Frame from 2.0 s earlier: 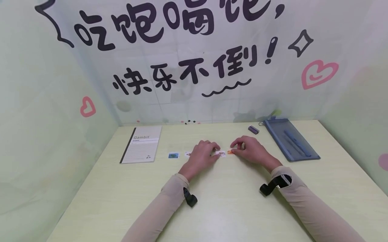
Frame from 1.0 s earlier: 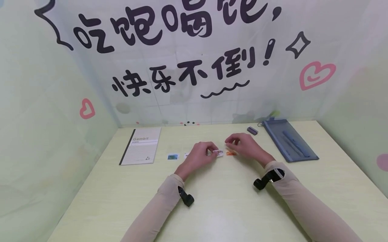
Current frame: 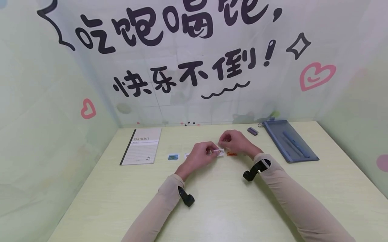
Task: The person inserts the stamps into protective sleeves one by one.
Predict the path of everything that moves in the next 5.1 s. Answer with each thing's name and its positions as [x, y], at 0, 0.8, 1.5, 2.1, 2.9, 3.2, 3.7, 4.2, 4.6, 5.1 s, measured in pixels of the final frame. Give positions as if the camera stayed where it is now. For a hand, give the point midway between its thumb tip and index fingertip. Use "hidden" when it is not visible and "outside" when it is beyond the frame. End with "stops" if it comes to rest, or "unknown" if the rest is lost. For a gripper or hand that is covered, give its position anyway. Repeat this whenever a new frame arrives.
white stamp with reddish picture: [219, 153] [219, 153] [213, 155] [211, 166] [212, 167] stops
clear protective sleeve: [221, 145] [224, 139] [224, 153] [225, 170] stops
left hand: [219, 153] [220, 153] [214, 156] [211, 167] [212, 168] stops
right hand: [221, 144] [222, 139] [226, 153] [226, 171] stops

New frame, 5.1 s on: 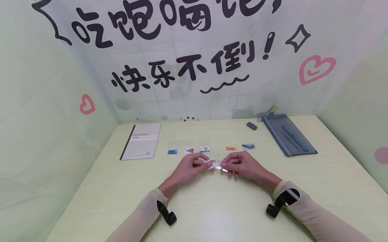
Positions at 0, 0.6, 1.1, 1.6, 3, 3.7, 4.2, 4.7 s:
white stamp with reddish picture: [212, 163] [212, 165] [213, 167] [214, 169] [218, 167] stops

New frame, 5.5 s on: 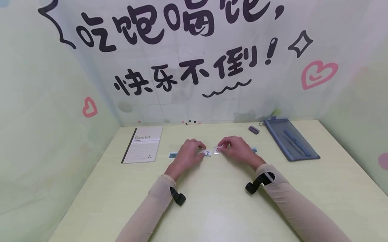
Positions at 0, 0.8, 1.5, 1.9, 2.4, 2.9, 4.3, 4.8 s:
white and blue stamp: [207, 153] [207, 154] [208, 155] [207, 152] [204, 150] [203, 150] [213, 158] [210, 168]
clear protective sleeve: hidden hidden hidden hidden hidden [208, 144] [222, 159] [225, 169]
left hand: [206, 152] [208, 155] [208, 155] [208, 154] [205, 149] [203, 150] [213, 157] [210, 168]
right hand: [219, 150] [219, 150] [219, 150] [218, 150] [217, 148] [208, 144] [222, 159] [224, 169]

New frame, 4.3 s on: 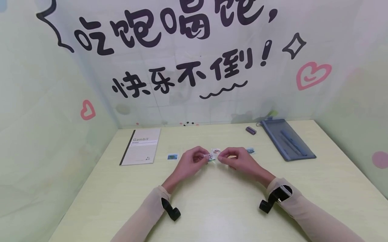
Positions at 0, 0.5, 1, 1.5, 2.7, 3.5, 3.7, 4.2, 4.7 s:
white and blue stamp: [210, 158] [207, 168] [208, 166] [208, 166] [208, 168] [209, 169] stops
clear protective sleeve: [219, 159] [222, 170] [221, 169] [221, 169] [219, 168] [219, 170] stops
left hand: [210, 158] [207, 169] [207, 166] [207, 167] [208, 169] [209, 170] stops
right hand: [220, 159] [222, 169] [221, 168] [221, 167] [220, 168] [219, 169] stops

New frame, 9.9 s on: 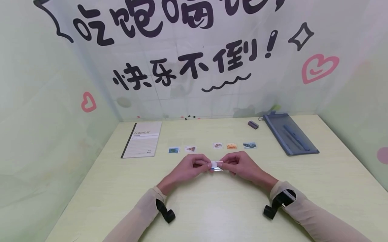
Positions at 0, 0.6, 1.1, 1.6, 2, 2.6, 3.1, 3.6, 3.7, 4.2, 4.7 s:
white and blue stamp: [215, 166] [214, 162] [215, 162] [216, 163] [217, 162] [218, 163] [218, 163] [218, 163] [218, 163] [215, 161] [206, 149]
clear protective sleeve: [217, 166] [216, 162] [217, 163] [217, 163] [218, 162] [218, 163] [218, 163] [218, 163] [218, 163] [215, 161] [207, 149]
left hand: [213, 167] [210, 164] [211, 165] [212, 166] [212, 165] [213, 166] [213, 167] [214, 168] [214, 170] [212, 168] [193, 152]
right hand: [219, 166] [217, 161] [218, 164] [218, 165] [218, 164] [218, 165] [218, 165] [218, 165] [218, 165] [215, 161] [207, 148]

